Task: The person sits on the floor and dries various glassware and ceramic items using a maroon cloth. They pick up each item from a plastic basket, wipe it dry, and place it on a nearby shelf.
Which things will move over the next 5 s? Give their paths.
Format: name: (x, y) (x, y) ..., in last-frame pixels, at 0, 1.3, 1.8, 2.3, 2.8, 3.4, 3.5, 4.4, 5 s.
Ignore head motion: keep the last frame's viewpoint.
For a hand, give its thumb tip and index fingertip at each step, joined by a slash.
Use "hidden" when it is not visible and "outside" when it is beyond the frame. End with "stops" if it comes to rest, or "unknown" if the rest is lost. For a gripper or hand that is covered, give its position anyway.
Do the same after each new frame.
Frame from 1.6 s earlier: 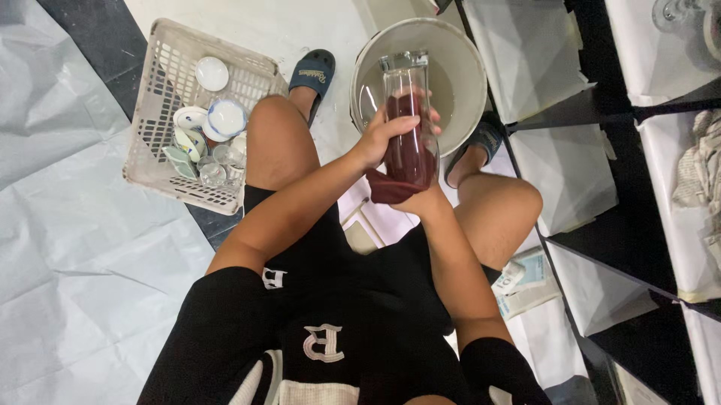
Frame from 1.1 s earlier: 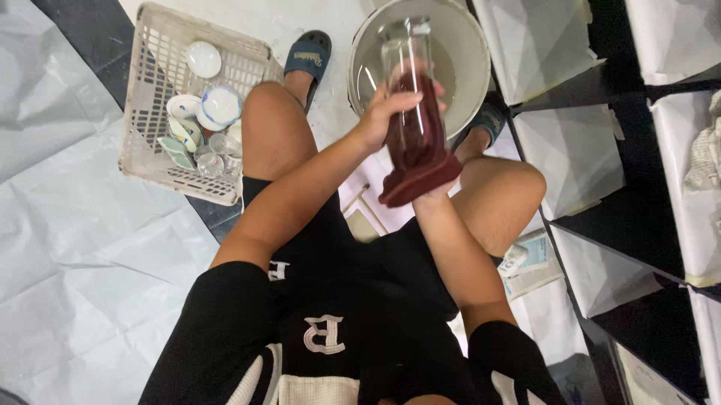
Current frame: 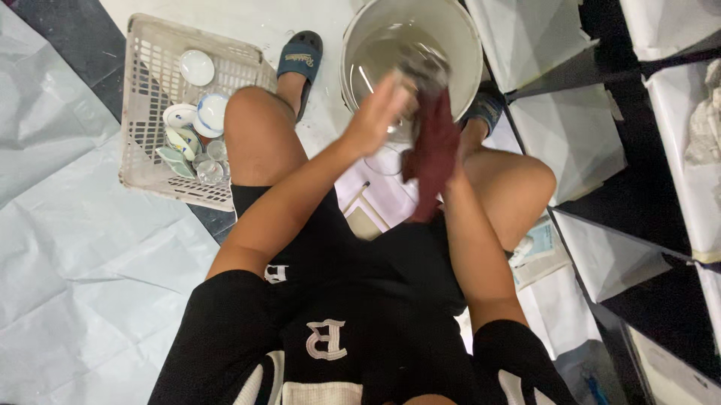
tall clear beer glass: (403, 113) (485, 109) (476, 113) (397, 84) (409, 134) (406, 102) (410, 99) (392, 100) (366, 114)
maroon cloth: (433, 141) (498, 113) (494, 116) (460, 107) (394, 194) (408, 156) (408, 156) (462, 97) (413, 146)
left hand: (405, 92)/(403, 68) (431, 125)/(436, 92) (425, 131)/(431, 83) (359, 86)/(358, 18) (376, 131)/(433, 73) (415, 132)/(417, 69) (419, 140)/(416, 73) (400, 131)/(391, 59) (378, 144)/(414, 112)
right hand: (418, 115)/(423, 95) (535, 120)/(515, 96) (527, 113)/(504, 88) (459, 88)/(443, 76) (365, 174)/(366, 150) (390, 150)/(386, 129) (390, 151)/(388, 132) (422, 160)/(426, 121) (421, 162)/(406, 161)

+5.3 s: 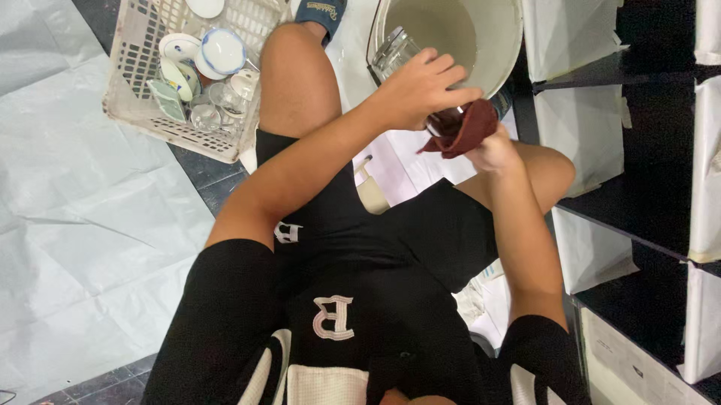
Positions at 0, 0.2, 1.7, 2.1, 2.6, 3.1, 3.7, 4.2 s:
tall clear beer glass: (419, 81) (437, 61) (473, 61) (488, 56) (491, 72) (491, 55) (492, 80) (502, 53)
maroon cloth: (462, 127) (498, 118) (444, 134) (444, 122) (439, 147) (456, 105) (428, 141) (440, 112)
left hand: (434, 104)/(477, 91) (451, 97)/(471, 42) (465, 97)/(471, 39) (466, 95)/(462, 20) (436, 93)/(467, 35) (456, 83)/(446, 14) (447, 123)/(487, 65) (455, 107)/(476, 32)
right hand: (467, 123)/(449, 106) (508, 128)/(494, 96) (427, 116)/(433, 93) (425, 118)/(438, 94) (423, 143)/(413, 134) (413, 118)/(443, 84) (415, 135)/(419, 95) (407, 120)/(457, 61)

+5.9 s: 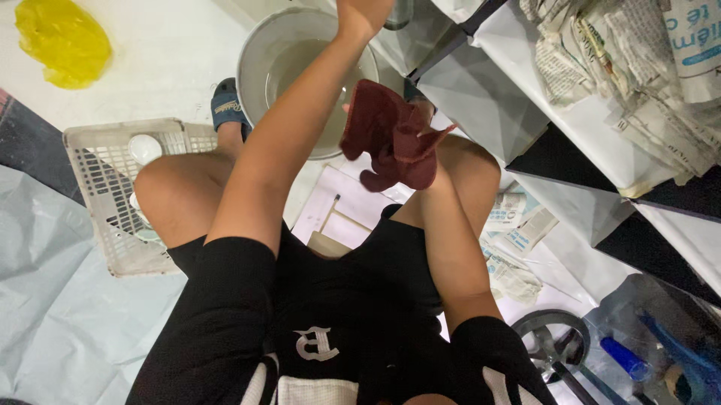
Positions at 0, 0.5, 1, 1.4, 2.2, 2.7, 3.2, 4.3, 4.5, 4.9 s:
maroon cloth: (389, 137) (413, 115) (397, 107) (299, 150) (170, 261) (180, 272) (170, 270) (365, 152) (416, 107) (402, 112)
clear cut-pattern tumbler: hidden hidden hidden hidden (159, 234) (167, 227) (168, 234) (212, 115) (288, 108) (282, 102)
right hand: (375, 155)/(389, 104) (378, 140)/(396, 81) (393, 120)/(398, 81) (294, 146)/(284, 109) (174, 268)/(164, 260) (188, 282)/(173, 276) (179, 279)/(168, 273) (368, 146)/(355, 120) (432, 105)/(424, 85) (423, 114)/(408, 102)

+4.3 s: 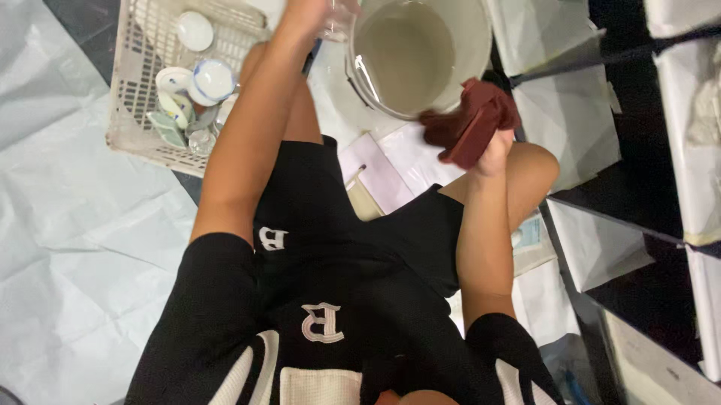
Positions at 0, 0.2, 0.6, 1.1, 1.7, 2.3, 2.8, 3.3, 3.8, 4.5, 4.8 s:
maroon cloth: (473, 121) (525, 104) (515, 102) (522, 59) (406, 89) (440, 69) (414, 105) (441, 68) (386, 120) (397, 108) (394, 122)
clear cut-pattern tumbler: (336, 19) (394, 53) (411, 40) (410, 70) (382, 83) (405, 71) (410, 85) (403, 84) (383, 90) (398, 80) (384, 83)
left hand: outside (425, 44)/(395, 37) (446, 25)/(425, 28) (405, 34)/(423, 58) (404, 99)/(393, 66) (377, 24)/(380, 46) (399, 68)/(394, 53) (387, 27)/(380, 50) (375, 79)/(376, 57) (388, 57)/(390, 45) (354, 62)/(361, 46)
right hand: (485, 116)/(477, 88) (543, 107)/(541, 87) (536, 111)/(524, 95) (527, 99)/(502, 63) (384, 131)/(384, 105) (404, 101)/(409, 76) (421, 128)/(403, 87) (386, 125)/(398, 83) (428, 125)/(390, 84) (396, 127)/(398, 79) (426, 122)/(401, 84)

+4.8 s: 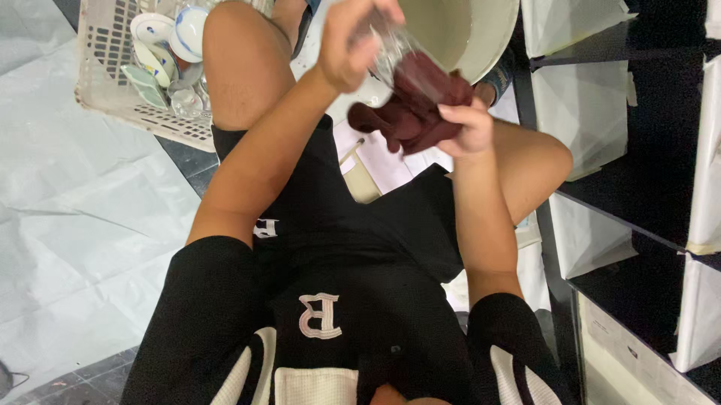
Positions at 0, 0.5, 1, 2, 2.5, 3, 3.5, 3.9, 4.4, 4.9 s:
maroon cloth: (411, 107) (504, 45) (394, 70) (415, 55) (409, 74) (421, 91) (380, 106) (427, 42) (399, 71) (374, 96)
clear cut-pattern tumbler: (403, 62) (401, 46) (385, 38) (390, 27) (403, 50) (412, 41) (360, 50) outside (412, 36) (371, 54)
left hand: (373, 35)/(381, 15) outside/(387, 3) (392, 27)/(398, 10) outside outside/(386, 13) (384, 28)/(391, 4) (325, 29)/(331, 13) outside (393, 56)/(394, 8) (380, 56)/(372, 25)
right hand: (447, 110)/(421, 63) (460, 120)/(458, 60) (373, 96)/(394, 23) (385, 80)/(427, 30) (426, 58)/(431, 39) (430, 57)/(426, 46) (392, 59)/(386, 49) (403, 43)/(393, 25) (425, 75)/(424, 43) (369, 106)/(370, 65)

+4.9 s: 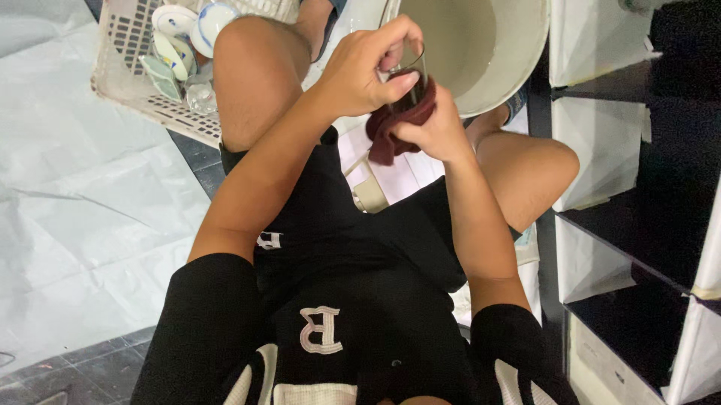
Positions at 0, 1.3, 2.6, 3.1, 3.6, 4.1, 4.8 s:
maroon cloth: (400, 116) (418, 147) (428, 100) (460, 81) (419, 103) (479, 83) (423, 82)
clear cut-pattern tumbler: (403, 77) (411, 49) (420, 82) (415, 72) (407, 89) (397, 31) (412, 56)
left hand: (416, 83)/(408, 50) (405, 23)/(434, 19) (400, 79)/(422, 55) (408, 38)/(400, 29) (404, 80)/(392, 59) outside/(345, 18) (438, 57)/(430, 39)
right hand: (394, 126)/(398, 85) (438, 126)/(432, 99) (430, 102)/(424, 76) (427, 111)/(428, 93) (412, 125)/(412, 86) (496, 86)/(497, 72) (421, 173)/(433, 102)

